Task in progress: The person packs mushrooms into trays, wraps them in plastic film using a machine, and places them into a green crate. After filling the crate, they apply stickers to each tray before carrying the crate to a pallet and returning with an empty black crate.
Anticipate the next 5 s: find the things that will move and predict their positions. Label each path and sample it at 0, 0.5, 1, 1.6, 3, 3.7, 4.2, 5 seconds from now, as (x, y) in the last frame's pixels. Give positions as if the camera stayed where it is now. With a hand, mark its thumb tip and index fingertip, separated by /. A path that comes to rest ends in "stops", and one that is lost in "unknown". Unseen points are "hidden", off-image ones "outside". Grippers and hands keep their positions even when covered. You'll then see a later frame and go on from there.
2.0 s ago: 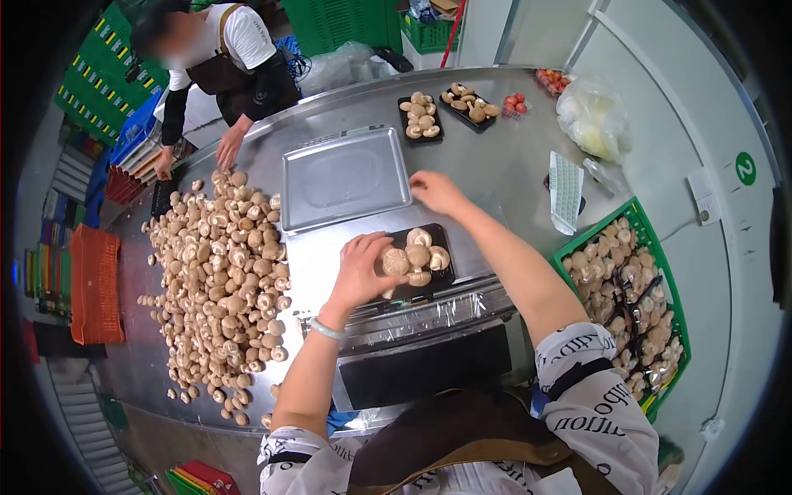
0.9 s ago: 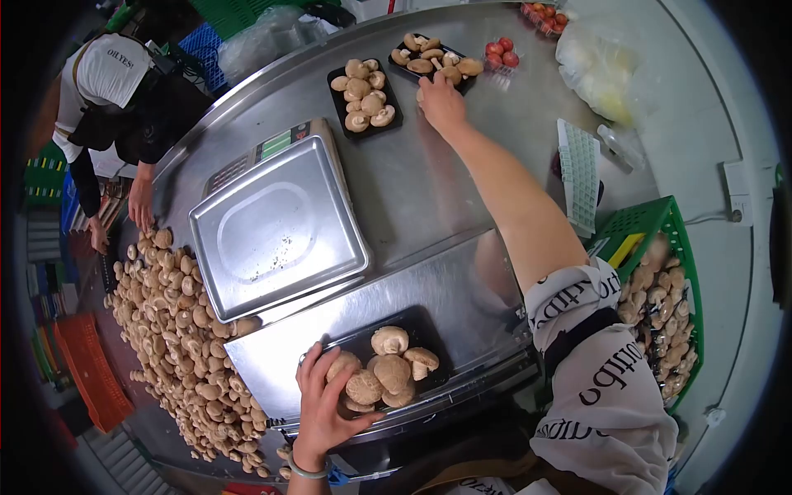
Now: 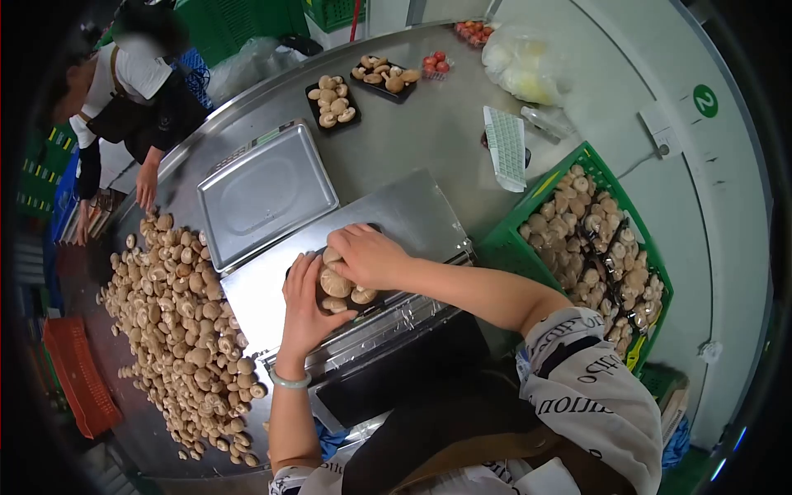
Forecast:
black tray of mushrooms: (346, 282) (339, 297) (339, 297) (339, 297) (408, 409) (426, 402) (457, 377) (573, 417)
small brown mushroom: (332, 255) (309, 298) (309, 298) (309, 298) hidden hidden hidden hidden
clear plastic wrapping film: (384, 329) (384, 329) (384, 329) (369, 350) (398, 380) (420, 388) hidden hidden
left hand: (353, 317)/(318, 258) (265, 342)/(256, 329) (282, 335)/(263, 320) (275, 380)/(278, 390) (341, 396)/(347, 394) (346, 399)/(336, 395) (430, 359)/(439, 340) (548, 366)/(542, 345)
right hand: (337, 266)/(336, 245) (433, 246)/(435, 224) (409, 278)/(412, 246) (451, 298)/(462, 307) (434, 350)/(433, 346) (487, 353)/(489, 347) (463, 356)/(466, 352) (572, 421)/(577, 381)

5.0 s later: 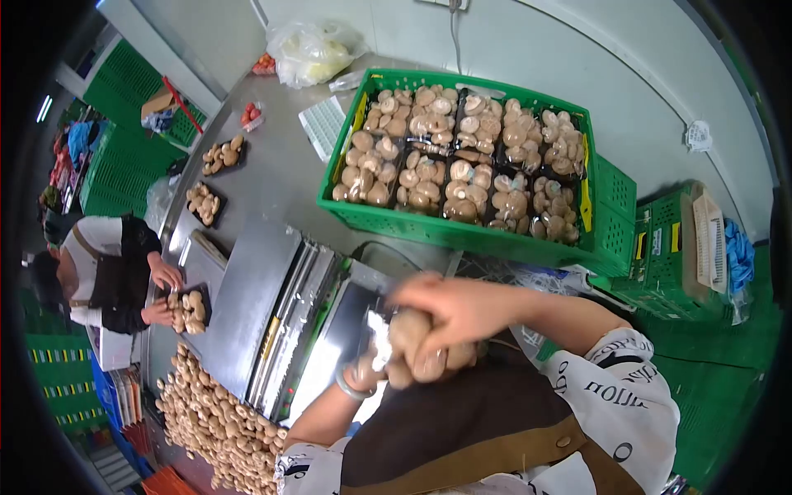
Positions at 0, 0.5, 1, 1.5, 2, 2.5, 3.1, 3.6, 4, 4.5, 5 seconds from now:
black tray of mushrooms: (418, 345) (408, 170) (376, 170) (325, 206) hidden hidden hidden hidden hidden hidden hidden
left hand: (403, 296)/(400, 277) (380, 168)/(382, 148) (368, 169)/(360, 146) (218, 371)/(215, 363) (173, 365)/(176, 360) (167, 318)/(175, 321) (190, 331)/(188, 331) (185, 334)/(182, 335) (187, 344)/(187, 341) (184, 312)/(183, 317) (181, 330)/(177, 327)
right hand: (422, 349)/(395, 303) (430, 153)/(434, 158) (399, 201)/(389, 164) (311, 244)/(301, 221) (214, 308)/(206, 302) (180, 289)/(188, 274) (194, 293)/(196, 273) (192, 276)/(192, 257) (195, 270)/(201, 260) (200, 299)/(193, 275) (198, 298)/(189, 277)

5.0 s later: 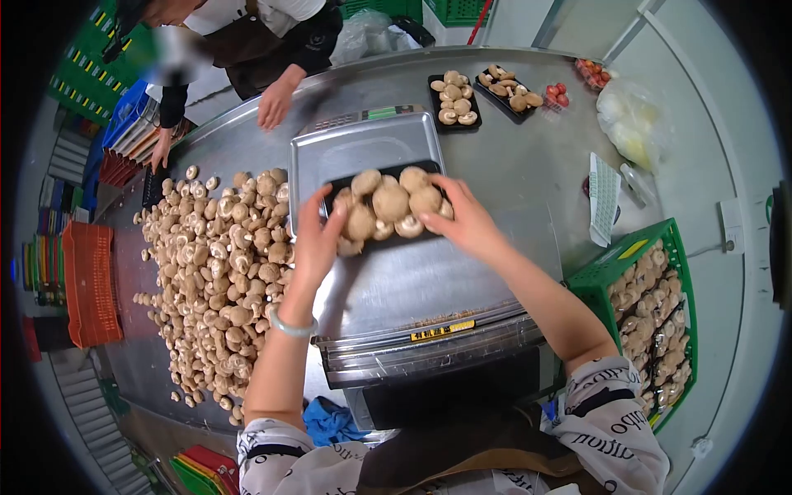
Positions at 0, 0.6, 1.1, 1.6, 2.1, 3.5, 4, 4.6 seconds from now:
black tray of mushrooms: (389, 205) (420, 287) (426, 283) (422, 295) (425, 295) (436, 296) (436, 296) (444, 329)
brown mushroom: (395, 218) (393, 221) (445, 248) (440, 272) hidden hidden hidden hidden
clear plastic wrapping film: (447, 350) (447, 350) (447, 350) (447, 350) (447, 350) (449, 349) (472, 361) (442, 319)
left hand: (342, 209)/(329, 191) (393, 345)/(385, 261) (413, 320)/(404, 259) (425, 324)/(428, 289) (428, 325)/(419, 268) (372, 363)/(357, 366) (293, 352)/(312, 360) (397, 302)/(394, 297)
right hand: (424, 216)/(433, 178) (391, 217)/(391, 194) (440, 272)/(442, 242) (435, 295)/(442, 270) (443, 297)/(446, 260) (526, 329)/(543, 323) (601, 298)/(593, 306) (469, 294)/(473, 289)

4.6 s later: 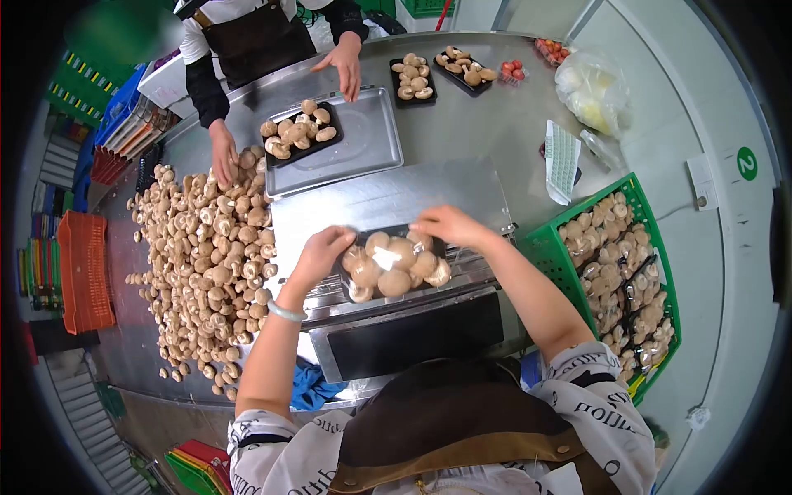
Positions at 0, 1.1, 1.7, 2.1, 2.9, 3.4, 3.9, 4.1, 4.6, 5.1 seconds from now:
black tray of mushrooms: (394, 262) (427, 344) (471, 349) (509, 450) (636, 338) (624, 319) (632, 324) (621, 318) (611, 306) (621, 306)
clear plastic wrapping film: (394, 256) (426, 339) hidden hidden hidden hidden hidden hidden (411, 282) (411, 282)
left hand: (350, 238)/(350, 237) (369, 338)/(363, 337) (439, 318)/(452, 302) (501, 420)/(514, 397) (612, 303)/(628, 287) (614, 294)/(629, 283) (611, 295)/(626, 283) (610, 294)/(622, 281) (610, 295)/(626, 281) (340, 205)/(310, 187)
right hand: (414, 228)/(420, 227) (462, 318)/(468, 310) (498, 341)/(499, 339) (486, 447)/(470, 444) (651, 335)/(643, 328) (638, 319)/(632, 316) (633, 313)/(658, 302) (612, 315)/(628, 295) (609, 310)/(623, 293) (561, 272)/(576, 245)

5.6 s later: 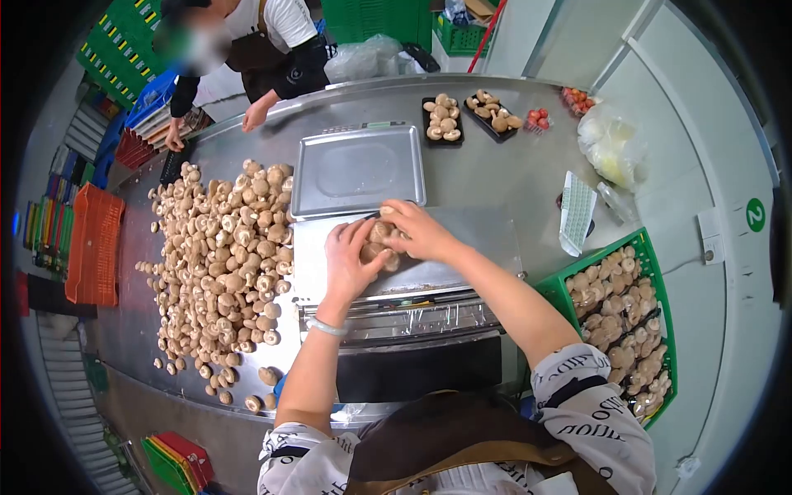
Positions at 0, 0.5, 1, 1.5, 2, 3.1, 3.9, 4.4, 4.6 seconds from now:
black tray of mushrooms: (382, 244) (400, 262) (401, 263) (401, 263) (411, 296) (425, 377) (453, 390) (472, 481) outside
clear plastic wrapping film: (408, 321) (408, 321) (414, 320) (397, 220) (409, 290) (426, 364) (455, 389) hidden hidden
left hand: (386, 255)/(372, 221) (378, 265)/(366, 228) (349, 321)/(338, 324) (301, 217)/(314, 224) (369, 263)/(375, 269) (383, 354)/(377, 360) (410, 364)/(421, 353) (480, 452)/(490, 432) (511, 490)/(525, 475)
right hand: (388, 239)/(385, 215) (422, 258)/(423, 229) (469, 307)/(480, 308) (485, 200)/(476, 204) (438, 256)/(444, 256) (460, 349)/(464, 350) (509, 383)/(513, 380) (479, 475)/(466, 471) (531, 457)/(529, 447)

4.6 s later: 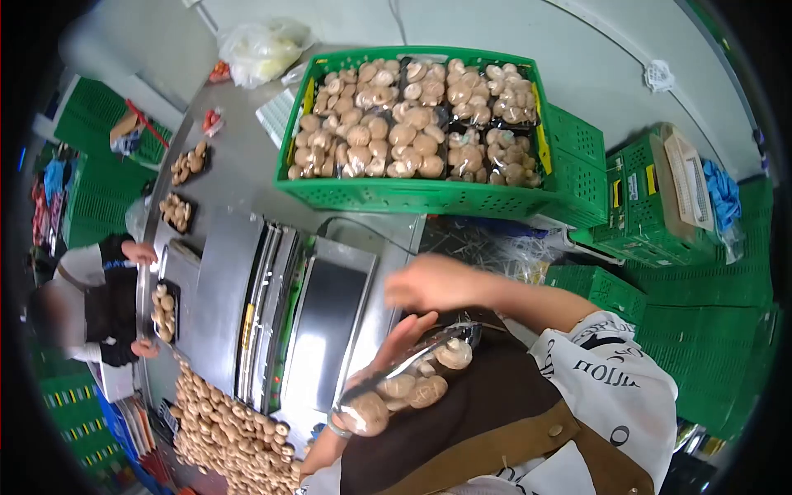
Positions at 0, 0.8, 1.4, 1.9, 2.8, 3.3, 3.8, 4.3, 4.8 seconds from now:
black tray of mushrooms: (408, 381) (464, 147) (443, 137) hidden hidden hidden hidden hidden hidden
black tray of mushrooms: (165, 312) (165, 312) (165, 312) (165, 312) (207, 328) (206, 324) (217, 319) stops
left hand: (399, 365)/(399, 336) (435, 148)/(431, 120) (361, 197)/(339, 157) (183, 377)/(174, 375) (175, 365)/(173, 355) (188, 344)/(174, 345) (208, 332)/(188, 327) (209, 323)/(190, 321) (221, 400)/(224, 403)
right hand: (396, 311)/(401, 300) (474, 129)/(493, 124) (463, 150)/(469, 110) (234, 319)/(217, 307) (166, 352)/(175, 345) (182, 315)/(176, 308) (210, 315)/(194, 294) (208, 310)/(194, 294) (242, 262)/(243, 248)

